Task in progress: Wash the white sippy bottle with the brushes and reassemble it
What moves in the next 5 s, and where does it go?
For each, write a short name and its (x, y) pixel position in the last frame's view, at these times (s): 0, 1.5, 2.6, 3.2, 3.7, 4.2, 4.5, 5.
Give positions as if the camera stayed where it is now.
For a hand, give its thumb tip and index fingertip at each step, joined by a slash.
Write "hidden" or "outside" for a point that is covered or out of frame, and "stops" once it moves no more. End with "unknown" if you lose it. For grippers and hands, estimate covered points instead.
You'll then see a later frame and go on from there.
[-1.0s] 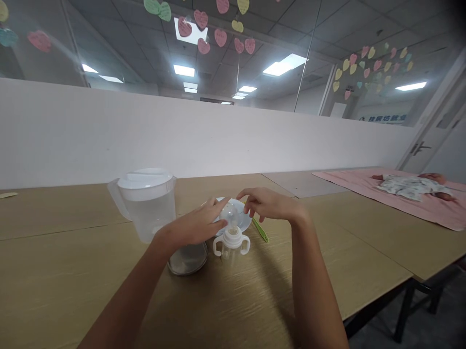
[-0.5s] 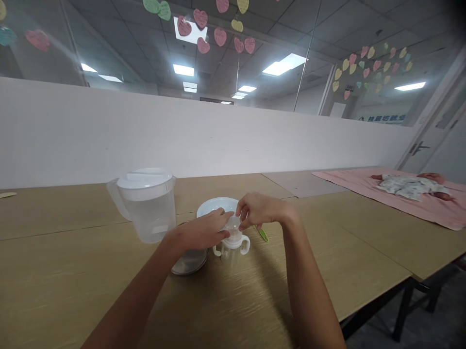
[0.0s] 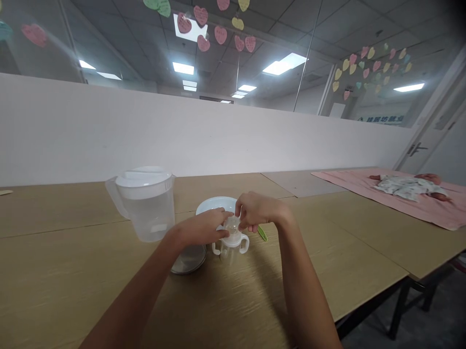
clear bottle cap: (232, 225) (231, 227) (241, 208) (238, 215) hidden hidden hidden hidden
white screw collar ring: (232, 237) (232, 237) (232, 237) (232, 237) (230, 237) (230, 234) (230, 233) (240, 192)
clear silicone nipple: (230, 227) (230, 227) (230, 227) (230, 227) (230, 227) (230, 227) (231, 224) (244, 184)
weighted bottle straw: hidden hidden hidden hidden hidden (229, 259) (225, 254) (235, 215)
left hand: (232, 234)/(234, 224) (227, 255)/(223, 238) (225, 256)/(223, 241) (224, 256)/(224, 242) (223, 255)/(223, 239) (224, 256)/(221, 240) (224, 256)/(221, 241) (224, 256)/(227, 238)
right hand: (241, 232)/(237, 223) (220, 236)/(230, 225) (248, 215)/(244, 202) (232, 209)/(237, 218) (223, 243)/(227, 229) (225, 224)/(235, 225) (237, 221)/(230, 224) (250, 178)/(244, 176)

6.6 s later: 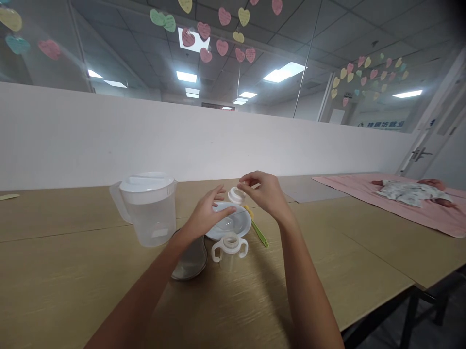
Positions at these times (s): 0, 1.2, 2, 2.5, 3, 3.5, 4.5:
white screw collar ring: (236, 196) (225, 202) (218, 229) stops
clear silicone nipple: (240, 189) (233, 200) (237, 222) hidden hidden hidden hidden
translucent pitcher with white lid: (150, 209) (150, 209) (150, 209) (150, 209) (155, 210) (174, 200) (176, 195)
left hand: (234, 209)/(225, 186) (231, 210)/(233, 192) (221, 224)/(217, 223) (123, 177)/(127, 178) (138, 179)/(128, 174) (190, 190)/(180, 168) (194, 193)/(190, 171)
right hand: (241, 185)/(240, 184) (237, 201)/(228, 192) (239, 227)/(239, 222) (266, 195)/(258, 195) (268, 196)/(262, 195) (269, 198)/(263, 196) unknown

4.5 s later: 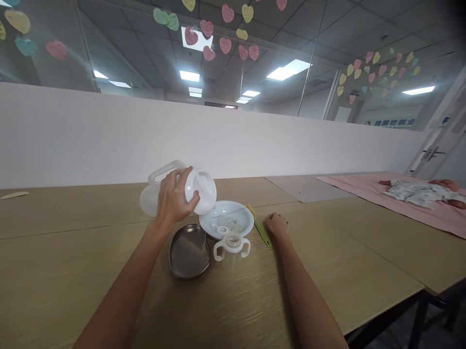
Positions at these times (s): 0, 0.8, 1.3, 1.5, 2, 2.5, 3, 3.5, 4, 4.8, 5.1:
translucent pitcher with white lid: (178, 194) (180, 193) (180, 193) (180, 194) (180, 193) (181, 196) (190, 207) (196, 206) stops
left hand: (197, 192)/(192, 170) (199, 192)/(197, 170) (200, 193)/(198, 171) (200, 193)/(198, 170) (200, 193)/(198, 170) (176, 176)/(176, 159) (213, 199)/(215, 174) (213, 199)/(216, 172) stops

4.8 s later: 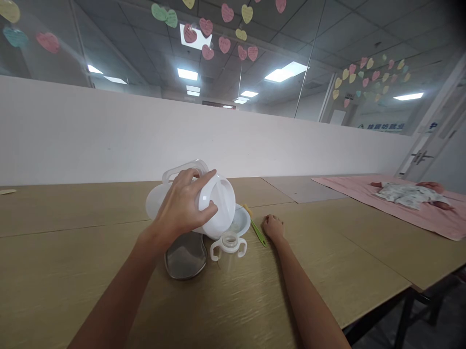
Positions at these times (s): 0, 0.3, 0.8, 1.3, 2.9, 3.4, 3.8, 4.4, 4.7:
weighted bottle straw: hidden hidden hidden hidden hidden hidden (222, 213) (226, 198) (226, 198)
translucent pitcher with white lid: (191, 204) (192, 205) (193, 204) (161, 196) (149, 207) stops
yellow sponge brush with green handle: (254, 225) (254, 225) (254, 225) (254, 225) (254, 225) (254, 225) (253, 225) (263, 216) (266, 200)
left hand: (210, 201)/(216, 173) (211, 201)/(217, 173) (211, 200)/(215, 172) (131, 172)/(118, 164) unknown
right hand: (267, 220)/(267, 219) (267, 220)/(267, 220) (267, 220)/(267, 219) (267, 222)/(267, 221) (266, 218)/(263, 220) (256, 219)/(255, 224) (250, 221)/(252, 227) (262, 221)/(262, 223) (267, 210)/(262, 210)

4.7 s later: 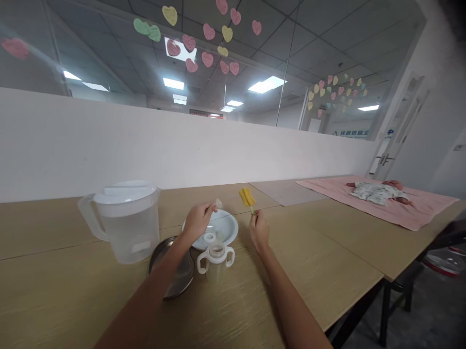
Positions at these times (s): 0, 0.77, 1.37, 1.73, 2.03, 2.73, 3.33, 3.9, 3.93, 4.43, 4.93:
clear bottle cap: hidden hidden hidden hidden hidden hidden hidden hidden hidden (204, 224) (204, 205)
weighted bottle straw: (214, 207) (210, 206) (211, 206) (213, 202) (207, 199) (189, 219) (162, 267) (161, 258) stops
yellow sponge brush with green handle: (252, 207) (236, 209) (233, 212) (234, 213) (232, 213) (230, 217) stops
left hand: (214, 205)/(216, 213) (210, 206)/(209, 212) (212, 208)/(212, 210) (213, 203)/(214, 209) (208, 200)/(208, 204) (193, 215)/(190, 216) (177, 243)/(176, 243) (205, 224)/(203, 225) (204, 223)/(204, 225) (209, 224)/(209, 225) (215, 205)/(210, 191)
right hand: (254, 217)/(251, 217) (242, 218)/(238, 210) (240, 219)/(235, 211) (240, 219)/(236, 211) (238, 220)/(234, 214) (239, 223)/(234, 218) stops

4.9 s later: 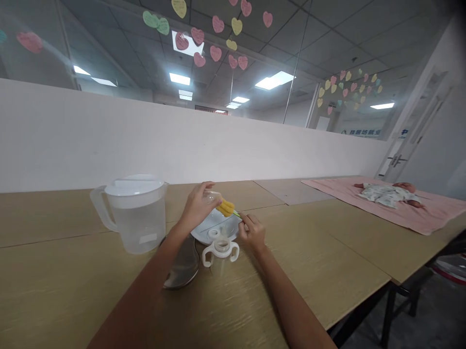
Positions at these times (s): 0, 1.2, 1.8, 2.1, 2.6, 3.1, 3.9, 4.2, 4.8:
clear bottle cap: (213, 199) (190, 210) (177, 240) (179, 241) (183, 242) stops
clear silicone nipple: hidden hidden hidden hidden hidden (221, 229) (213, 201) (217, 203) (215, 205)
left hand: (221, 201)/(216, 187) (190, 219)/(198, 201) (180, 245)/(184, 235) unknown
right hand: (244, 222)/(237, 216) (246, 219)/(241, 208) (248, 218)/(245, 209) (248, 217)/(244, 209) (246, 218)/(242, 210) (247, 218)/(242, 211) (247, 220)/(240, 214) stops

